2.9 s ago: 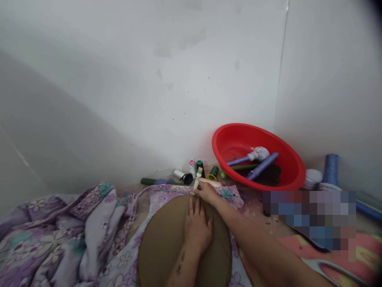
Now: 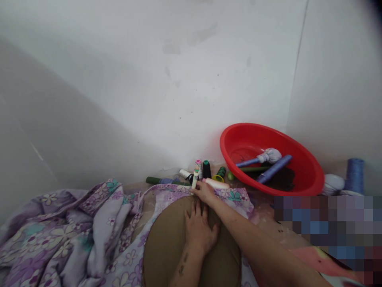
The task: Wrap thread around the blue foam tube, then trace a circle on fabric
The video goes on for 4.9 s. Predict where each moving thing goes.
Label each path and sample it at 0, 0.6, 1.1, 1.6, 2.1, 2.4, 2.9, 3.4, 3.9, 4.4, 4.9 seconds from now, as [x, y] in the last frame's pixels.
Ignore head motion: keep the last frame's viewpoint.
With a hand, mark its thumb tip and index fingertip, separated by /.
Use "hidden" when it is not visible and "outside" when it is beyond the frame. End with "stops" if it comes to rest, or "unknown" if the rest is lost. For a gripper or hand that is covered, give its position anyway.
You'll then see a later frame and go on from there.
white marker with green cap: [195, 179] [195, 183] [196, 180] [196, 179] [196, 181] [196, 180] [189, 180] [187, 182] [189, 181] stops

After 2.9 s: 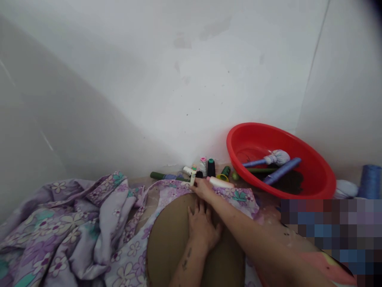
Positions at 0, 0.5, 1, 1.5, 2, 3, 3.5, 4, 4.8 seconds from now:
left hand: [222, 222]/[210, 200] [221, 222]/[211, 200] [221, 222]/[211, 200] [222, 222]/[210, 200] [222, 222]/[211, 200] [210, 212]/[209, 202] [208, 214]/[198, 199] unknown

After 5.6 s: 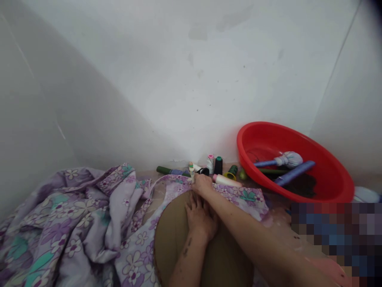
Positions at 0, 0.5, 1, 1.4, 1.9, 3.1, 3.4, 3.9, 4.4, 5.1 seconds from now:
white marker with green cap: [192, 175] [189, 177] [189, 176] [191, 174] [191, 174] [193, 173] [188, 174] [183, 177] stops
right hand: [195, 183]/[195, 180] [192, 183]/[192, 181] [193, 183]/[193, 181] [193, 183]/[193, 181] [192, 184]/[193, 181] [196, 182]/[196, 180] [185, 186]/[187, 183] [181, 188]/[183, 185] [187, 185]/[187, 182] [182, 187]/[184, 184]

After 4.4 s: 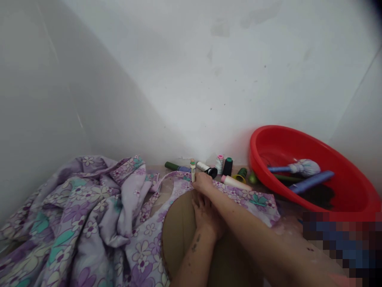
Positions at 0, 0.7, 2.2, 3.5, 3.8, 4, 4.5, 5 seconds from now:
white marker with green cap: [193, 171] [191, 172] [202, 175] hidden hidden [188, 178] [190, 176] [189, 174]
left hand: [226, 215]/[217, 194] [227, 215]/[217, 193] [219, 207]/[212, 190] [208, 215]/[199, 198] stops

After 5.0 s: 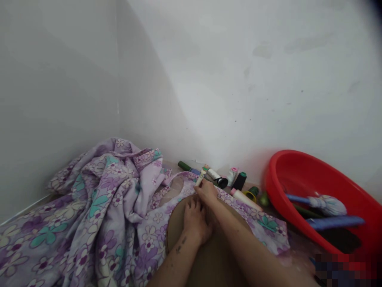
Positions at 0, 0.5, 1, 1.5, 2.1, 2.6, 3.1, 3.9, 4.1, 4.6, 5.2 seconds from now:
white marker with green cap: [201, 177] [200, 178] [204, 176] [202, 177] [199, 178] [189, 180] [191, 181] [189, 180] [192, 179] [187, 182] [203, 181]
left hand: [214, 219]/[207, 203] [214, 219]/[207, 202] [215, 219]/[207, 204] [215, 220]/[207, 203] [214, 219]/[207, 202] [213, 218]/[209, 201] [213, 217]/[209, 201] [212, 217]/[209, 200] [212, 217]/[208, 198] [212, 217]/[209, 202] [204, 210]/[204, 197]
right hand: [196, 187]/[199, 185] [196, 188]/[198, 186] [201, 186]/[203, 185] [198, 187]/[199, 186] [196, 188]/[198, 186] [188, 190]/[190, 189] [187, 191]/[189, 189] [187, 191]/[189, 189] [189, 189]/[191, 187] [184, 193]/[186, 191] [194, 187]/[196, 187]

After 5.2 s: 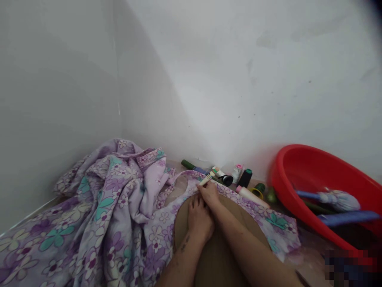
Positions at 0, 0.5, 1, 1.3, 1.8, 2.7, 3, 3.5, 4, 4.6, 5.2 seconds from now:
white marker with green cap: [207, 179] [213, 182] [207, 181] [203, 181] [195, 180] [194, 178] [192, 179] [201, 178] [214, 189] [213, 192] [198, 188]
left hand: [210, 208]/[209, 195] [205, 210]/[198, 196] [203, 211]/[197, 198] [199, 211]/[197, 199] [200, 210]/[195, 199] [201, 210]/[196, 201] [198, 210]/[194, 198] [202, 211]/[197, 198] [202, 210]/[198, 199] [209, 249]/[194, 224] [210, 250]/[196, 226]

